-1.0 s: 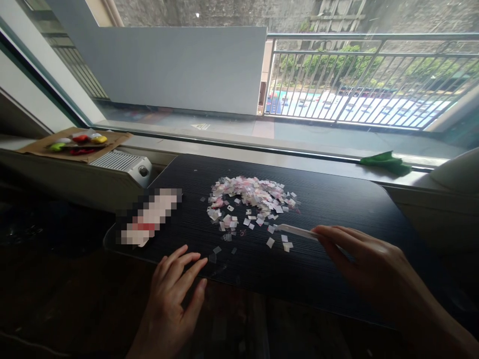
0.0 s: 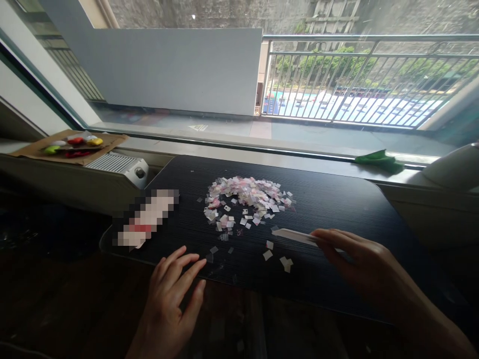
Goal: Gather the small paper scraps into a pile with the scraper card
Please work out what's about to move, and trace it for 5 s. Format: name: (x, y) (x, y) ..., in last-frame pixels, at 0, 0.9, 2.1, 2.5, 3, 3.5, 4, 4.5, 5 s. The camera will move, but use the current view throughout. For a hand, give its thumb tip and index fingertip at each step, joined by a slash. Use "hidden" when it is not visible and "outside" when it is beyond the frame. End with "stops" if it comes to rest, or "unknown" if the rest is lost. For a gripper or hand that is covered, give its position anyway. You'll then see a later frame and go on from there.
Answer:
white scraper card: (301, 237) (311, 288) (320, 291) (322, 297) (296, 275) (274, 257) (254, 241) (243, 234) (231, 245)
right hand: (319, 242)/(305, 237) (339, 282)/(320, 284) (349, 301)/(335, 296) (350, 307)/(336, 302) unknown

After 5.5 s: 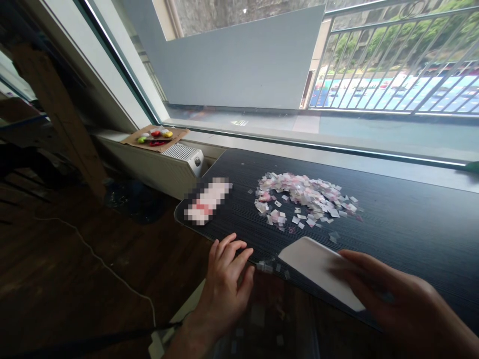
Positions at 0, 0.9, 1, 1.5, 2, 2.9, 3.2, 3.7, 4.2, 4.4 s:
white scraper card: (322, 270) (313, 288) (312, 278) (320, 283) (336, 266) (323, 244) (344, 258) (337, 251) (332, 248) (318, 241)
left hand: (246, 265)/(255, 253) (246, 269)/(256, 257) (245, 269)/(256, 256) (243, 274)/(254, 261) (249, 271)/(261, 259) (265, 241)/(271, 231) (277, 253)/(288, 243) (257, 243)/(264, 234) (266, 239)/(272, 231) (268, 238)/(276, 231)
right hand: (342, 272)/(328, 259) (327, 268)/(314, 261) (326, 263)/(312, 255) (332, 268)/(319, 258) (347, 260)/(337, 250) (339, 233)/(328, 221) (363, 246)/(352, 230) (350, 240)/(340, 224) (347, 237)/(338, 223) (333, 233)/(324, 217)

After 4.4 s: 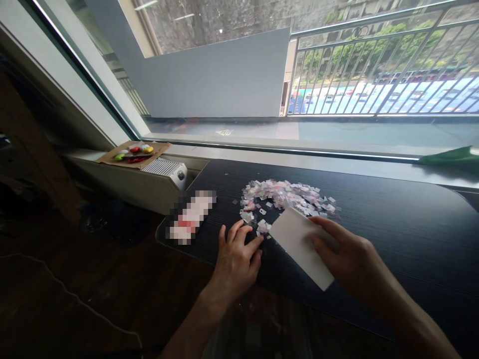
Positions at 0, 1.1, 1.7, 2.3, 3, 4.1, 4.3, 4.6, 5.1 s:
white scraper card: (302, 245) (309, 260) (288, 258) (286, 249) (284, 260) (288, 265) (281, 265) (292, 277) (296, 261)
left hand: (255, 249)/(263, 240) (244, 251)/(251, 245) (235, 249)/(246, 246) (231, 245)/(242, 239) (230, 244)/(241, 238) (231, 255)/(237, 233) (229, 267)/(236, 241) (223, 279)/(236, 252) (217, 275)/(226, 252)
right hand: (314, 236)/(306, 221) (322, 253)/(311, 235) (302, 248)/(290, 236) (298, 244)/(286, 233) (293, 247)/(282, 240) (296, 248)/(287, 240) (289, 250)/(279, 243) (298, 258)/(287, 249) (303, 252)/(294, 242)

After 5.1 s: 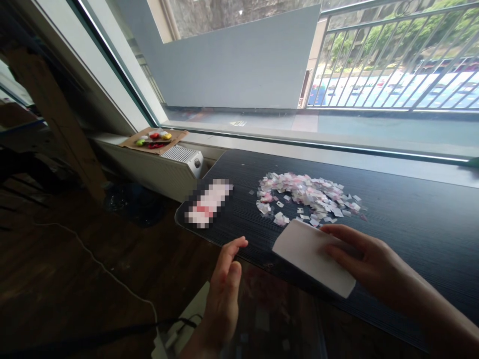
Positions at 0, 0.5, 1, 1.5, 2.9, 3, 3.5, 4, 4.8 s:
white scraper card: (314, 256) (316, 267) (349, 262) (344, 248) (356, 240) (356, 230) (367, 254) (369, 272) (392, 307)
left hand: (234, 260)/(243, 240) (248, 230)/(253, 221) stops
right hand: (323, 248)/(312, 237) (333, 263)/(317, 250) (362, 248)/(349, 234) (360, 239)/(349, 226) (386, 242)/(357, 232) (386, 235)/(358, 226) (406, 264)/(380, 255) (422, 282)/(391, 277) (476, 343)/(424, 315)

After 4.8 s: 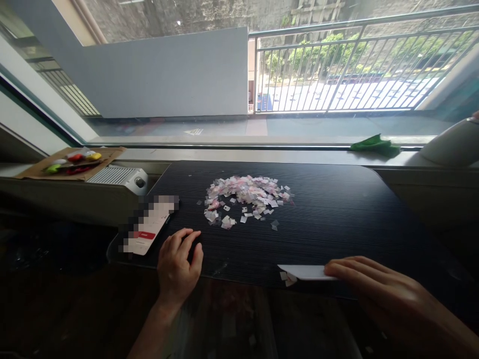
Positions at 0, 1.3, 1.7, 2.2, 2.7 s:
white scraper card: (307, 272) (299, 271) (246, 233) (252, 234) (256, 234)
left hand: (197, 243)/(200, 232) (197, 243)/(200, 232) (197, 244)/(202, 233) (215, 255)/(223, 241) (228, 263)/(235, 248)
right hand: (350, 277)/(322, 270) (321, 274)/(299, 261) (262, 229)/(246, 228) (268, 231)/(253, 225) (270, 228)/(258, 219)

